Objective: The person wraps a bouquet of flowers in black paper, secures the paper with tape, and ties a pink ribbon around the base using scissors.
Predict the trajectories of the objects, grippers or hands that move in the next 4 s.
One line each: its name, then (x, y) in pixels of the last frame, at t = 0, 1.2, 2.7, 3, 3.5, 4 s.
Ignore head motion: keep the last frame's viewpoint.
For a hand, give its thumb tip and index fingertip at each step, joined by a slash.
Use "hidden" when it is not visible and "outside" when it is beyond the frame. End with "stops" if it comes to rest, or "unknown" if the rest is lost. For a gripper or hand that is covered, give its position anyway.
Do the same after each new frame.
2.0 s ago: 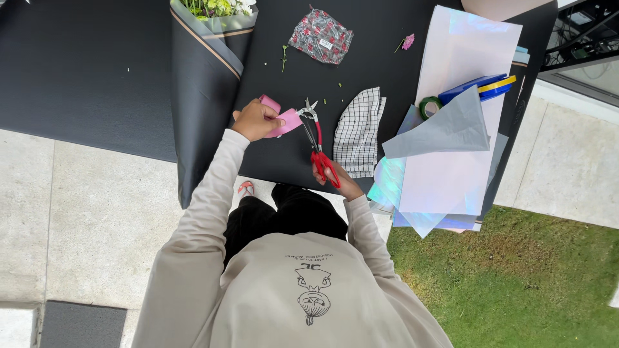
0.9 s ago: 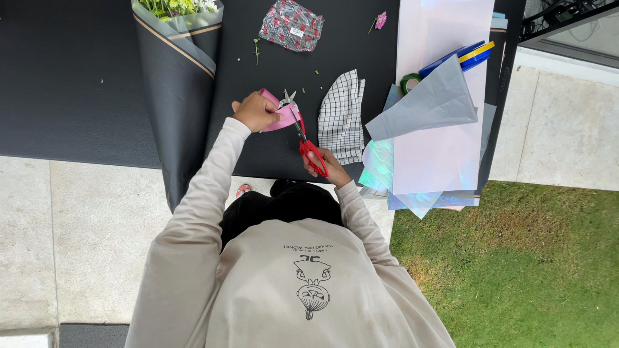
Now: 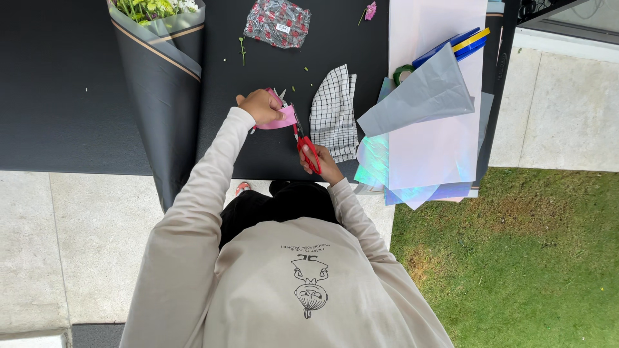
red-handled scissors: (305, 144) (303, 138) (324, 121) (301, 110) (282, 136) (263, 140)
pink ribbon roll: (272, 106) (272, 103) (261, 101) (261, 115) (194, 129) (92, 173)
left hand: (281, 117)/(281, 116) (283, 113)/(281, 111) (272, 109)/(272, 107) (276, 121)/(274, 118) (194, 133)/(193, 125) (89, 168)/(80, 147)
right hand: (302, 143)/(300, 160) (301, 136)/(297, 153) (300, 130)/(308, 126) (282, 119)/(291, 111) (275, 147)/(283, 135) (266, 151)/(281, 138)

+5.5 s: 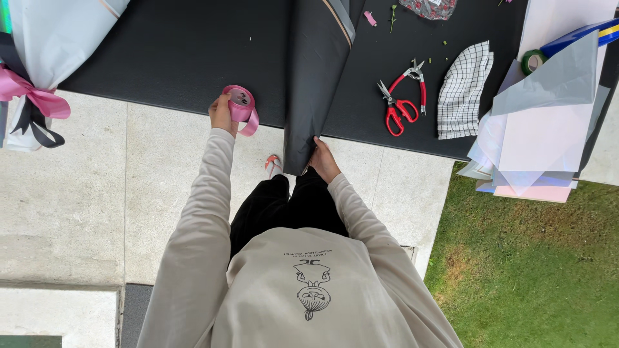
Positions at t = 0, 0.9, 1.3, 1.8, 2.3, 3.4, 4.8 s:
pink ribbon roll: (238, 102) (350, 87) (252, 75) (230, 89) (235, 76) (200, 44) (212, 67)
bouquet wrapped in black paper: (315, 56) (323, 41) stops
left hand: (230, 91)/(222, 96) (363, 72)/(361, 74) (260, 58)/(253, 62) (238, 91)/(206, 63) (258, 86)/(204, 59) (219, 73)/(172, 38) (220, 74)/(209, 48)
right hand: (313, 134)/(303, 135) (367, 100)/(391, 69) (351, 101)/(343, 99) (337, 53)/(330, 50) (367, 97)/(363, 92) (457, 131)/(457, 127) (497, 113)/(497, 113)

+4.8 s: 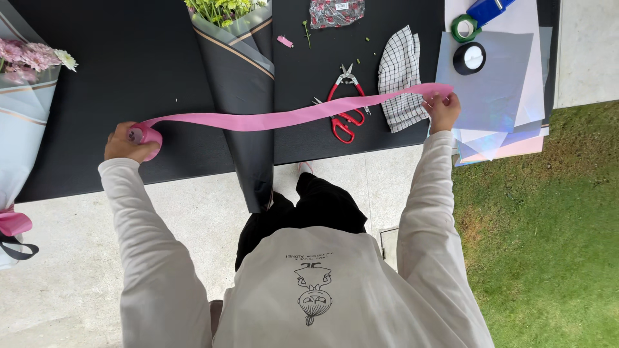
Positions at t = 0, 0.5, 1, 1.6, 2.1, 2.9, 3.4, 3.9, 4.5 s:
red-handled scissors: (340, 122) (340, 121) (343, 122) (334, 154) (275, 130) (274, 116) (308, 95) (319, 91) (319, 78)
pink ribbon roll: (144, 141) (163, 131) (171, 87) (196, 81) (204, 94) (225, 85) (253, 84) (260, 92) (257, 85)
left hand: (153, 146)/(136, 125) (172, 140)/(171, 113) (186, 95)/(179, 63) (207, 80)/(215, 73) (206, 95)/(210, 83) (225, 89)/(238, 75) (253, 85)/(263, 69) (262, 92)/(272, 76) (254, 81)/(269, 68)
right hand: (438, 89)/(439, 89) (338, 131)/(351, 117) (342, 132)/(348, 113) (353, 155)/(322, 173) (281, 136)/(262, 144) (282, 117)/(263, 128) (309, 92)/(296, 114) (313, 90)/(308, 112) (312, 85)/(309, 104)

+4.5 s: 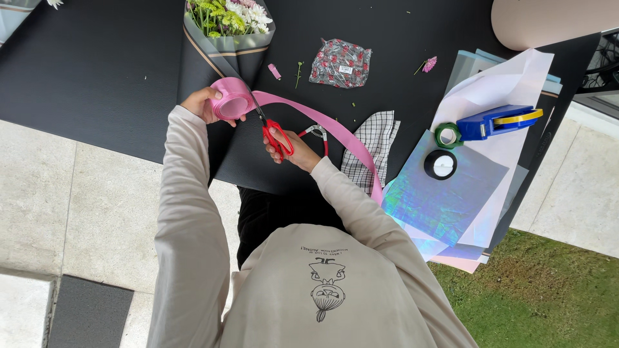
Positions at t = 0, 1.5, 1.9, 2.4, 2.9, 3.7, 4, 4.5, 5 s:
red-handled scissors: (271, 128) (272, 130) (268, 127) (268, 125) (370, 147) (366, 86) (373, 89) stops
pink ribbon roll: (230, 99) (229, 101) (230, 103) (232, 101) (310, 64) (323, 62) stops
cut length of pink ribbon: hidden hidden hidden (337, 138) (337, 138) (327, 142) (321, 141) (271, 136) (181, 180)
left hand: (219, 97)/(244, 90) (215, 99)/(241, 90) (216, 103)/(243, 96) (220, 97)/(244, 92) (313, 86)/(309, 46) (297, 135)/(299, 117) (284, 121)/(287, 114) (223, 133)/(214, 116) (168, 195)/(192, 190)
right hand: (269, 128)/(262, 141) (267, 130)/(265, 143) (263, 126)/(261, 140) (262, 123)/(260, 136) (363, 151)/(376, 148) (359, 97)/(377, 93) (324, 112)/(333, 103) (282, 137)/(278, 139) (205, 179)/(201, 175)

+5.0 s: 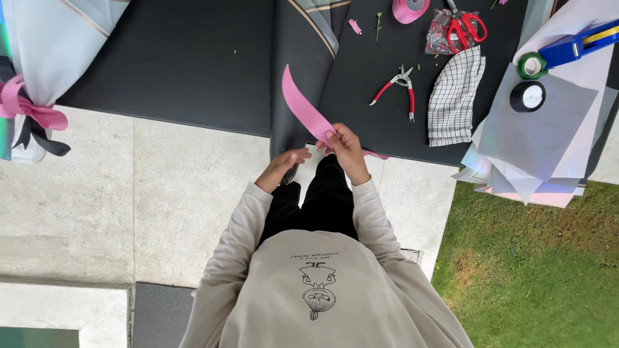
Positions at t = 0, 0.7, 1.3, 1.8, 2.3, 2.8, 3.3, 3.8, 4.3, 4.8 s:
cut length of pink ribbon: (321, 128) (330, 106) (424, 56) (398, 64) (414, 72) stops
red-handled pruning snips: (401, 80) (401, 80) (401, 80) (385, 104) (403, 73) (410, 70) stops
left hand: (295, 153)/(308, 149) (284, 55)/(298, 61) (365, 48)/(364, 41) (360, 53)/(356, 46) (347, 82)/(341, 60) (278, 137)/(267, 141) (294, 143)/(288, 138) (285, 147)/(292, 141) (281, 138)/(291, 131) (275, 121)/(301, 125)
right hand: (328, 132)/(323, 130) (401, 157)/(392, 159) (409, 109)/(423, 103) (395, 116)/(396, 110) (407, 94)/(414, 87) (327, 119)/(323, 115) (319, 110)/(308, 111) (308, 117)/(313, 114) (323, 106)/(320, 108) (325, 88)/(300, 91)

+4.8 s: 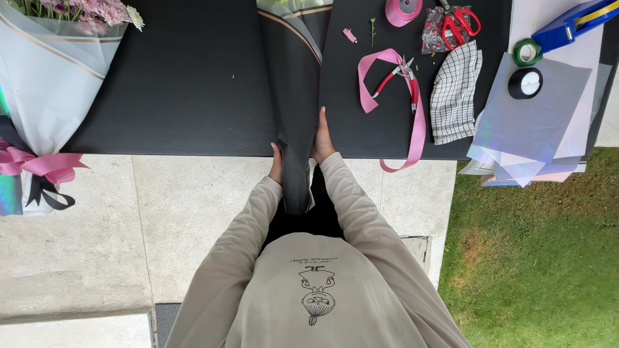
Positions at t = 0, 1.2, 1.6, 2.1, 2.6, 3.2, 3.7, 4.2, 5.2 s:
bouquet wrapped in black paper: (295, 82) (315, 82) (312, 73) (296, 75) (293, 72) (282, 78) (284, 88) (293, 81) (286, 67)
left hand: (276, 139)/(301, 138) (308, 111)/(311, 115) (293, 100)/(294, 102) (293, 76)/(269, 82) (320, 137)/(289, 104) (294, 147)/(252, 113) (271, 116)/(266, 121) (279, 103)/(277, 97) (307, 83)/(297, 52)
right hand: (323, 101)/(297, 106) (319, 161)/(336, 138) (317, 176)/(326, 161) (317, 145)/(326, 146) (320, 64)/(319, 56) (310, 78)/(291, 79) (317, 83)/(297, 92) (297, 121)/(335, 97) (299, 175)/(306, 142)

